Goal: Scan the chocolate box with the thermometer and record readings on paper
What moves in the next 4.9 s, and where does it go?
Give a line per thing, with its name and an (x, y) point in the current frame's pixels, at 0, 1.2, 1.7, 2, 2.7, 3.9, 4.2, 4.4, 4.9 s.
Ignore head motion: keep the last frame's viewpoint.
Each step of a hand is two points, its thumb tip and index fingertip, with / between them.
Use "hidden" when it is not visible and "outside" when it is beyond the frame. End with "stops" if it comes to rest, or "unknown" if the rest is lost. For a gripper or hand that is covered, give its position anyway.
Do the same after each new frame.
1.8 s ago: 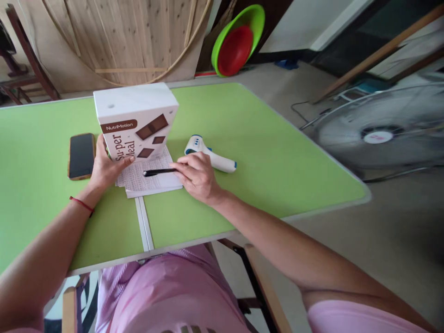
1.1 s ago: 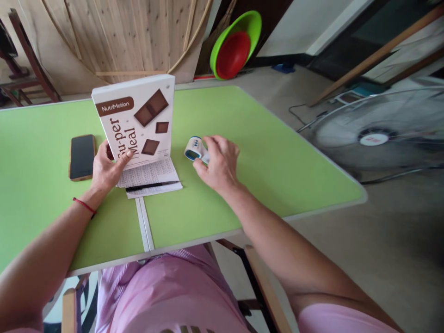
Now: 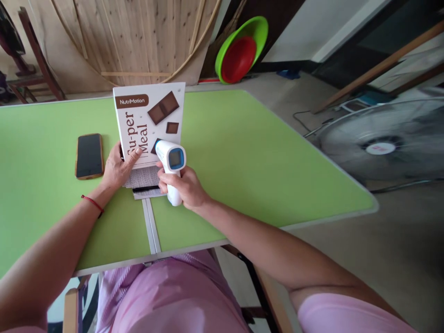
white and blue infrared thermometer: (171, 166) (170, 166) (170, 166) (177, 163) (211, 141) (205, 152) (211, 156) stops
black pen: (153, 188) (153, 188) (153, 188) (153, 188) (153, 188) (153, 188) (153, 188) (169, 181) (233, 156)
right hand: (159, 177)/(159, 171) (155, 174)/(160, 181) (156, 176)/(155, 171) (163, 173)/(163, 169) (190, 150)/(198, 147) (193, 163)/(205, 156) (175, 176)/(174, 172) (169, 186)/(168, 184) (182, 161)/(185, 163)

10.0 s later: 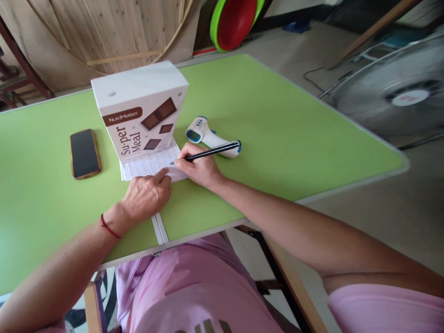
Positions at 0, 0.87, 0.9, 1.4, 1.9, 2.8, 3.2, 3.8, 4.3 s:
white and blue infrared thermometer: (211, 138) (211, 138) (211, 138) (211, 138) (211, 138) (211, 138) (211, 138) (202, 137) (177, 162)
black pen: (205, 154) (204, 154) (205, 154) (181, 166) (159, 180) (162, 183) (161, 181) (157, 182) (157, 182)
left hand: (167, 185)/(165, 182) (167, 186)/(165, 183) (167, 186)/(165, 183) (155, 166)/(148, 170) unknown
right hand: (177, 159)/(183, 164) (177, 159)/(182, 163) (178, 158)/(182, 163) (184, 149)/(182, 151) (174, 174)/(166, 171) (168, 180)/(165, 178) (166, 180)/(163, 176) (198, 146)/(206, 144) (163, 171)/(164, 172)

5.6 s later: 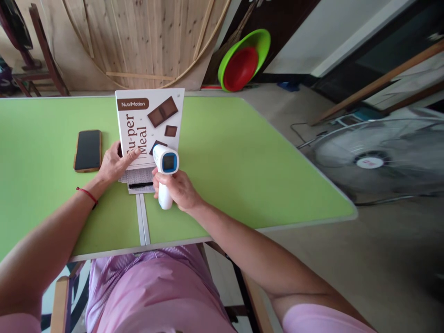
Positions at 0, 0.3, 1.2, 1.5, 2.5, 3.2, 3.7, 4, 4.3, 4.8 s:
white and blue infrared thermometer: (165, 171) (168, 170) (197, 160) (202, 158) (206, 160) stops
black pen: (147, 184) (147, 184) (147, 184) (147, 184) (207, 164) (200, 165) stops
left hand: (141, 150)/(134, 146) (141, 149)/(133, 147) (141, 151)/(132, 146) (138, 152)/(126, 139) (163, 189)/(161, 185) (164, 188)/(163, 187) (162, 187)/(163, 187) (156, 187)/(161, 188) stops
right hand: (153, 175)/(155, 178) (156, 176)/(157, 176) (189, 167)/(194, 159) (194, 170)/(201, 161) (184, 164)/(186, 165) (175, 170)/(178, 175) stops

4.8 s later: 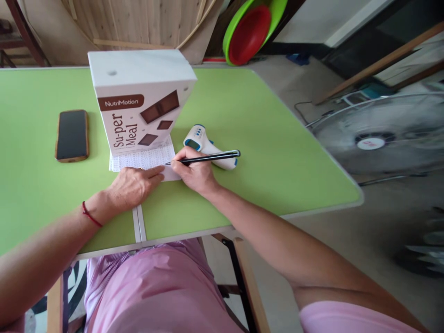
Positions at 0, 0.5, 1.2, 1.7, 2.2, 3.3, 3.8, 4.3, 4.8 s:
white Super Meal chocolate box: (142, 103) (142, 103) (142, 103) (142, 103) (142, 103) (142, 103) (142, 103) (146, 109) (150, 113)
white and blue infrared thermometer: (210, 149) (210, 149) (210, 149) (210, 149) (210, 149) (210, 149) (210, 149) (210, 149) (198, 146)
black pen: (204, 158) (205, 157) (205, 158) (209, 155) (210, 155) (206, 156) (213, 160) (147, 176) (144, 182)
left hand: (151, 179)/(156, 180) (151, 179)/(157, 179) (152, 179)/(157, 179) (154, 179)/(158, 178) (154, 179)/(158, 178) (154, 178)/(158, 179) (152, 168)/(140, 176) unknown
right hand: (172, 160)/(176, 166) (174, 159)/(178, 165) (174, 159)/(178, 165) (178, 158)/(180, 163) (179, 158)/(181, 163) (176, 158)/(179, 164) (185, 150)/(183, 149) (164, 173)/(159, 172) (190, 155)/(199, 141)

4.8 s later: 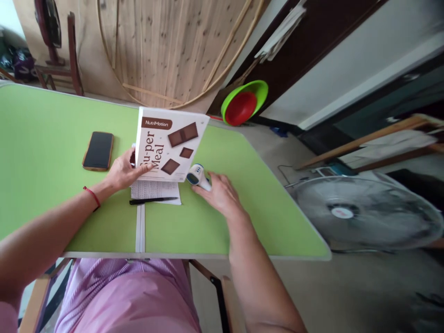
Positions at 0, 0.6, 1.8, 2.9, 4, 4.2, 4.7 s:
white Super Meal chocolate box: (169, 145) (172, 147) (171, 146) (174, 147) (173, 134) stops
white and blue infrared thermometer: (201, 179) (188, 193) (177, 190) (211, 191) (212, 176) (221, 183) (221, 183)
black pen: (153, 200) (153, 200) (153, 200) (153, 200) (153, 200) (153, 200) (167, 188)
left hand: (153, 166)/(144, 156) (156, 168)/(148, 158) (157, 164)/(148, 157) (157, 164)/(147, 152) (145, 160)/(128, 120) (152, 166)/(147, 130) (157, 177)/(164, 159)
right hand: (193, 186)/(201, 176) (177, 200)/(176, 190) (163, 190)/(164, 190) (194, 192)/(197, 194) (194, 178)/(199, 169) (168, 192)/(166, 188) (178, 187)/(176, 187)

